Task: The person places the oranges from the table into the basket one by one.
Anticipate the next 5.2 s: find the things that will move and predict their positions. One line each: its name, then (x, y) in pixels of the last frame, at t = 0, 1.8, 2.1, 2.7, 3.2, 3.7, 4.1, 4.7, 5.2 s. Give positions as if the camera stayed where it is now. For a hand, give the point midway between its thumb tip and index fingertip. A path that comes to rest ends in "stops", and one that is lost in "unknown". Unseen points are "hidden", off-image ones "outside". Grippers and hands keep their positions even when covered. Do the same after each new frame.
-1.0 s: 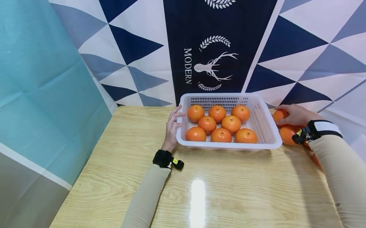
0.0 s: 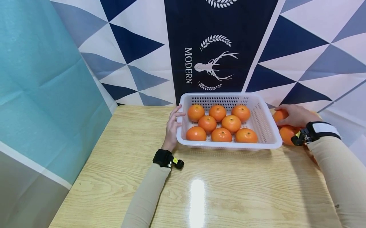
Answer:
orange: (283, 117) (294, 97) (287, 95) (273, 93) (258, 94) (243, 96) (234, 98) (231, 101) (229, 102)
right hand: (282, 118) (295, 98) unknown

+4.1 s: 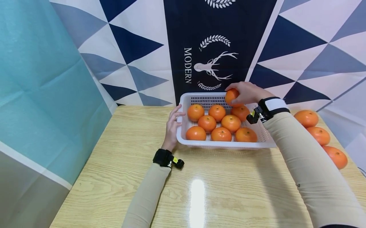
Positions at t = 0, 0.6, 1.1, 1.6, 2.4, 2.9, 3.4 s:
right hand: (235, 97) (231, 101) (230, 102) (231, 102) (231, 101) (235, 98) (247, 97)

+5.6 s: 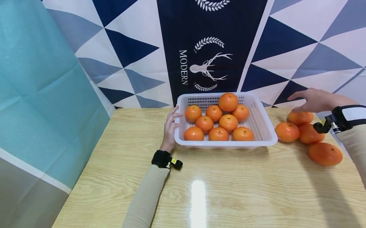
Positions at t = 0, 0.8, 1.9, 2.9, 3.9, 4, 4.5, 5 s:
orange: (287, 132) (287, 132) (287, 132) (285, 133) (286, 133) (285, 133) (286, 131) (287, 123)

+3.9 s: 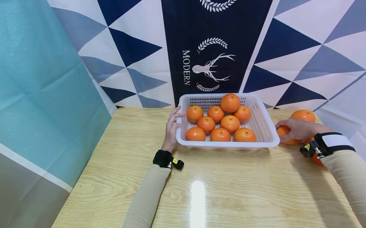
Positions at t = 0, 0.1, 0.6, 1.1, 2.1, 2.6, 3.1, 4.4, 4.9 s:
orange: (288, 134) (288, 134) (289, 133) (291, 125) (292, 109) (283, 107) (268, 106) (253, 114) (252, 115)
right hand: (283, 137) (283, 138) (285, 135) (288, 126) (293, 115) (281, 109) (266, 108) (252, 117) (251, 118)

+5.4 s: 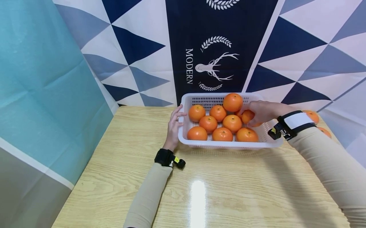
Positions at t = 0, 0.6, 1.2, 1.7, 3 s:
right hand: (250, 122) (249, 123) (248, 122) (252, 121) (267, 110)

